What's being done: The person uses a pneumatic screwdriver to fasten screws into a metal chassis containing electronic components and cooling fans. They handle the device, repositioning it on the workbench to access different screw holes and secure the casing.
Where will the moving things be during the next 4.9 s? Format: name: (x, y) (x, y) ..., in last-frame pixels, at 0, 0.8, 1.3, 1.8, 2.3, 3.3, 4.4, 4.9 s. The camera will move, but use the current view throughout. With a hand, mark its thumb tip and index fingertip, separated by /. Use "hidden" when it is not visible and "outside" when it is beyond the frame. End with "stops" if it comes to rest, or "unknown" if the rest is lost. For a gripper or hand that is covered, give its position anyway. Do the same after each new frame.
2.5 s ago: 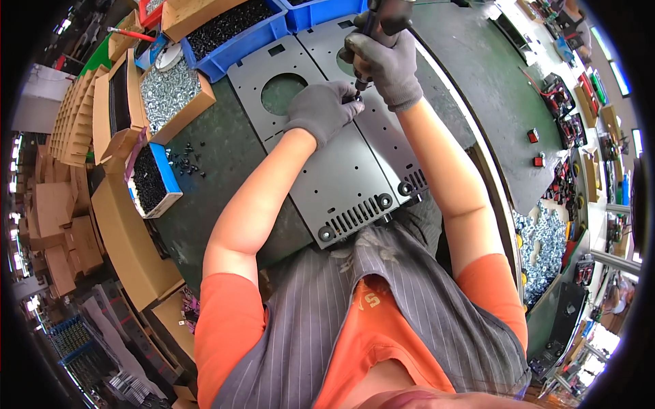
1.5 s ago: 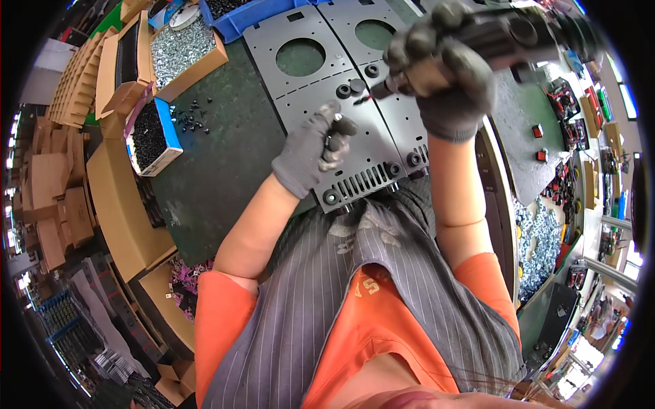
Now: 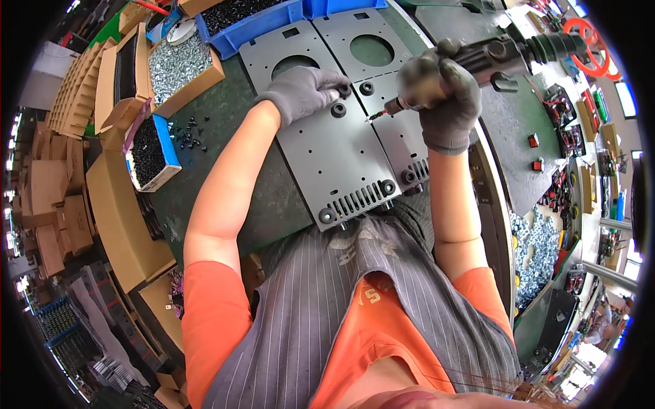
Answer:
pneumatic screwdriver: (476, 66) (368, 26) (388, 31) (485, 141) (492, 146) (484, 127) (284, 45) (324, 53)
round black rubber foot: (339, 109) (339, 109) (339, 109) (339, 109) (339, 109) (341, 113) (283, 125) (283, 123)
left hand: (334, 95)/(343, 85) (334, 83)/(336, 74) (297, 120)/(309, 115) (332, 132)/(347, 141) (331, 142)/(348, 147) (344, 120)/(329, 102) (295, 128)/(283, 120) (267, 110)/(269, 103)
right hand: (450, 70)/(439, 44) (338, 43)/(338, 39) (375, 34)/(377, 19) (480, 153)/(472, 91) (487, 157)/(479, 99) (491, 128)/(475, 92) (260, 69)/(261, 51) (289, 78)/(288, 32)

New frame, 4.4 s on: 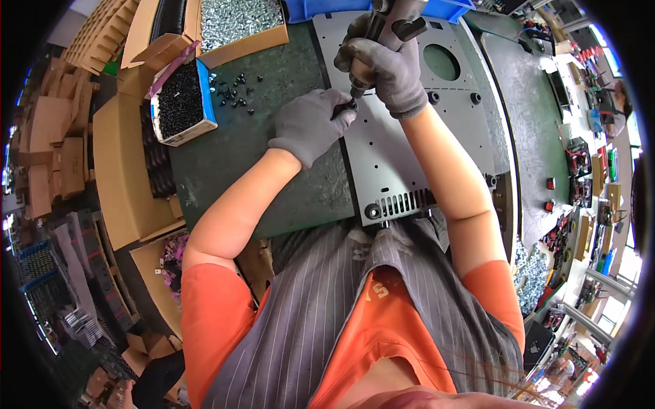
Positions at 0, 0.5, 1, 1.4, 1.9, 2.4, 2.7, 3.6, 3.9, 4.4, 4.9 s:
pneumatic screwdriver: (387, 31) (450, 62) (515, 166) (488, 160) (474, 161) (494, 159) (540, 182) (531, 174) (524, 185) (515, 112) (495, 45)
small black screws: hidden hidden hidden hidden (171, 98) hidden hidden (396, 157) (392, 159) (400, 130) (410, 82)
left hand: (353, 113)/(340, 102) (331, 87)/(332, 80) outside (178, 118)/(172, 99) (176, 97)/(174, 89) (258, 100)/(269, 120) (373, 131)/(357, 175) (390, 142)/(357, 175) (389, 144)/(361, 173) (370, 128)/(394, 143) (382, 146)/(398, 134)
right hand: (356, 45)/(358, 27) (417, 72)/(419, 26) (470, 199)/(471, 136) (465, 183)/(454, 132) (443, 191)/(435, 135) (483, 177)/(470, 129) (543, 197)/(545, 135) (535, 184)/(535, 125) (519, 205)/(525, 156) (530, 109)/(518, 76) (465, 37)/(466, 27)

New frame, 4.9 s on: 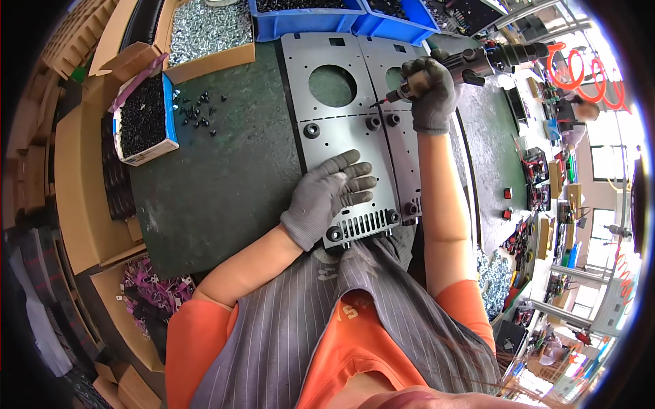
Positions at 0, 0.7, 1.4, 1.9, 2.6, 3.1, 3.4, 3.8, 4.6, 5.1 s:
pneumatic screwdriver: (458, 70) (438, 54) (513, 132) (514, 205) (511, 125) (495, 83) (491, 75) (470, 73) (475, 232) (471, 220)
gray metal chassis: (343, 138) (343, 138) (343, 138) (343, 138) (343, 138) (343, 138) (343, 138) (343, 138) (343, 138) (333, 147)
small black screws: (372, 105) hidden hidden (392, 177) hidden hidden hidden hidden hidden hidden
left hand: (343, 170)/(359, 157) (354, 172)/(369, 168) (344, 151)/(360, 163) (382, 162)/(386, 189) (354, 150)/(367, 152) (365, 160)/(379, 163) (368, 163)/(380, 165) (368, 164)/(380, 165) (349, 163)/(356, 159) (350, 247)/(348, 204)
right hand: (430, 63)/(432, 52) (408, 56)/(410, 45) (498, 136)/(501, 97) (515, 212)/(520, 174) (507, 115)/(505, 101) (475, 76)/(479, 69) (471, 72)/(470, 64) (461, 66)/(462, 59) (467, 224)/(475, 219) (469, 219)/(493, 212)

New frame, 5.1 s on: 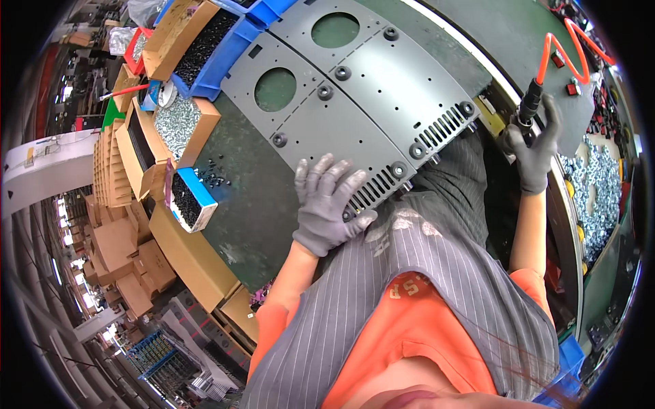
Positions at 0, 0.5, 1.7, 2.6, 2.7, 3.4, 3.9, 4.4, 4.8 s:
gray metal chassis: (317, 133) (315, 127) (148, 135) (296, 137) (300, 133) (284, 94) (313, 105) stops
gray metal chassis: (384, 72) (391, 55) hidden (405, 45) (400, 44) (354, 20) (354, 20) (354, 16) (354, 23)
red and black rocker switch: (572, 89) (572, 89) (572, 89) (572, 89) (572, 89) (571, 90) (572, 89) (418, 14) (419, 13)
left hand: (377, 218)/(357, 176) (377, 213)/(362, 170) (137, 123)/(113, 104) (326, 202)/(308, 182) (330, 198)/(313, 177) (285, 171)/(284, 149) (230, 117)/(238, 97) (447, 39)/(398, 11) (441, 20)/(398, 10)
right hand: (517, 122)/(540, 99) (300, 69)/(316, 38) unknown

